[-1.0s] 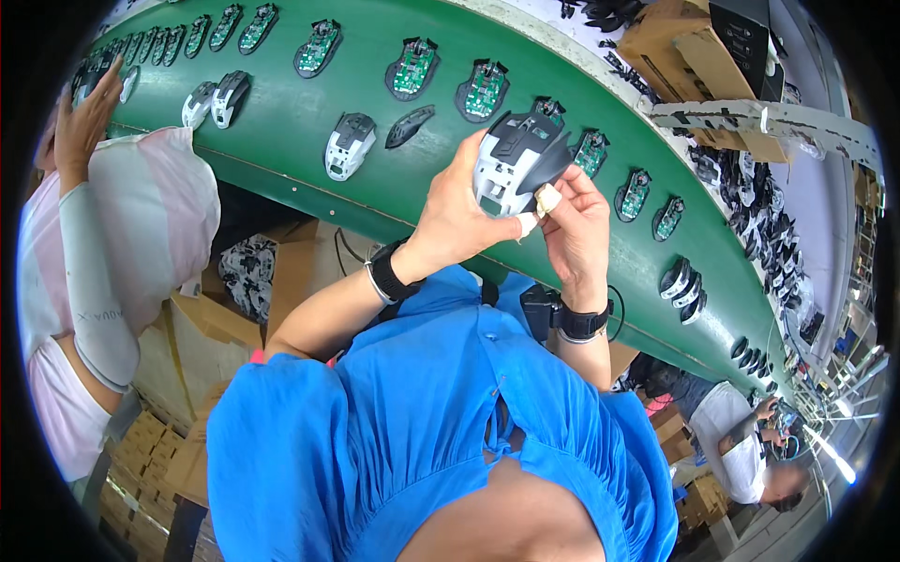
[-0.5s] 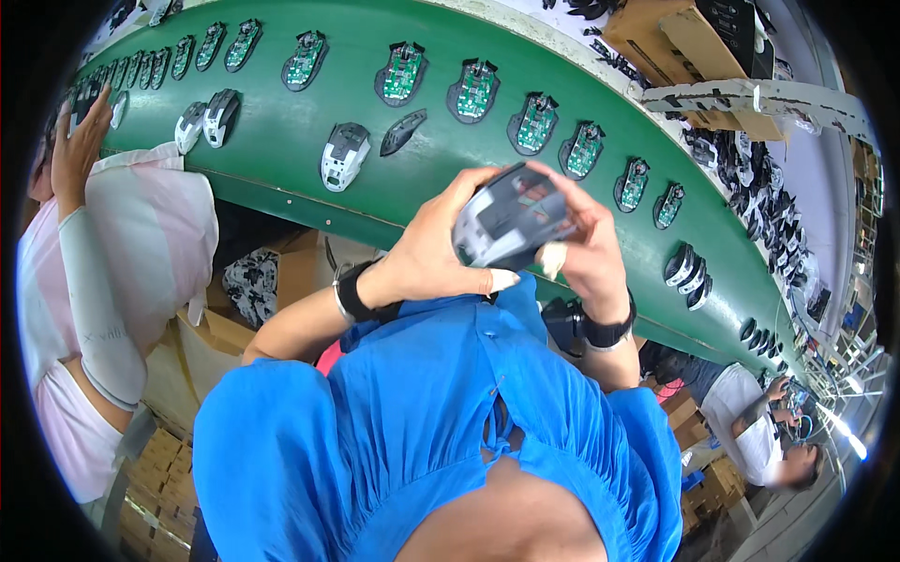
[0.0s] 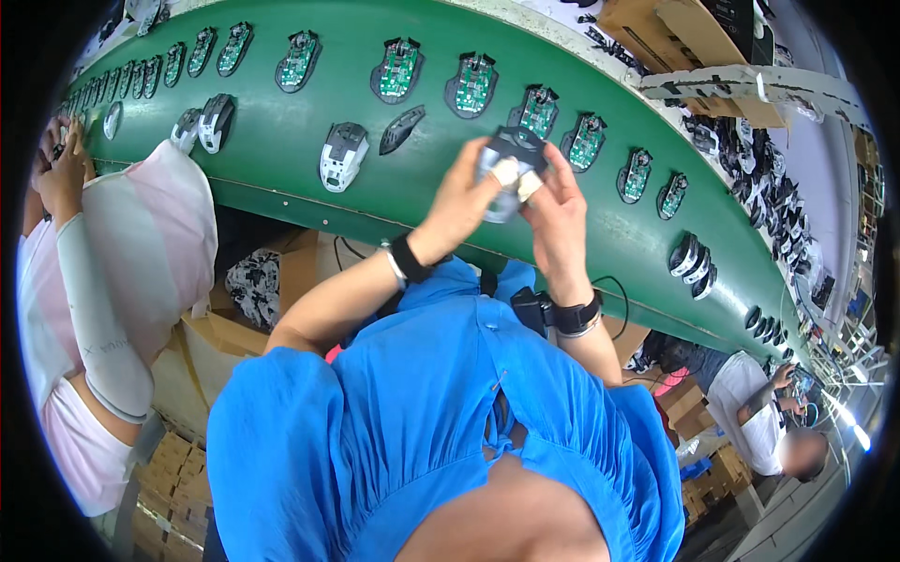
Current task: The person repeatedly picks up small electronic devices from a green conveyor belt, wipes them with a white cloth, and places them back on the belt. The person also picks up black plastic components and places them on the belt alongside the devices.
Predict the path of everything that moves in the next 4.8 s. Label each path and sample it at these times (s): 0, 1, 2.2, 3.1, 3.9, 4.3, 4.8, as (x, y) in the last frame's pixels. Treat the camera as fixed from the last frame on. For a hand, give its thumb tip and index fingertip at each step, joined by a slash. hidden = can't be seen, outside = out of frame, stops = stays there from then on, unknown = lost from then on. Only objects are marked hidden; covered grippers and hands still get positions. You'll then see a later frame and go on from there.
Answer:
grey and black mouse shell: (508, 171) (648, 262) stops
grey and black mouse shell: (343, 155) (357, 139) (327, 133) (331, 128) (334, 138) (334, 112) (348, 148)
black plastic side panel: (401, 129) (401, 129) (406, 140) outside stops
black plastic side panel: hidden hidden hidden hidden outside outside (423, 110)
left hand: (507, 168)/(501, 143) (378, 171)/(343, 138) (358, 157)/(320, 139) (361, 163)/(328, 141) (363, 169)/(327, 145) (334, 112)/(352, 101) (385, 91)/(386, 87)
right hand: (525, 181)/(543, 147) (445, 167)/(456, 115) (432, 145)/(419, 134) outside outside (494, 23)/(495, 6) (434, 141)/(436, 130)

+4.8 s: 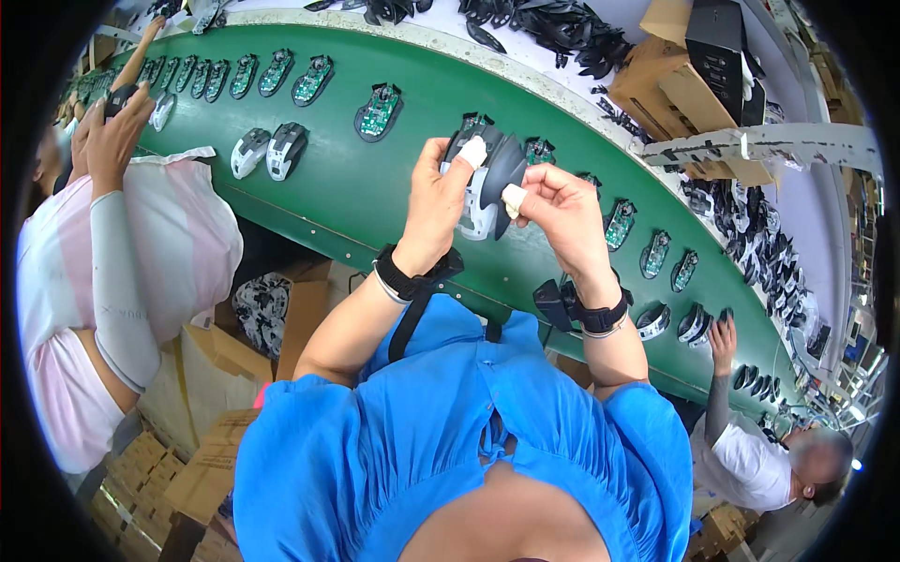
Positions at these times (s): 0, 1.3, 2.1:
grey and black mouse shell: (477, 183) (491, 273) (639, 312)
black plastic side panel: (503, 169) (520, 263) hidden
left hand: (474, 148)/(470, 145) (485, 306)/(489, 260) (529, 278)/(537, 254)
right hand: (510, 194)/(511, 186) (504, 299)/(517, 242) (627, 314)/(653, 307)

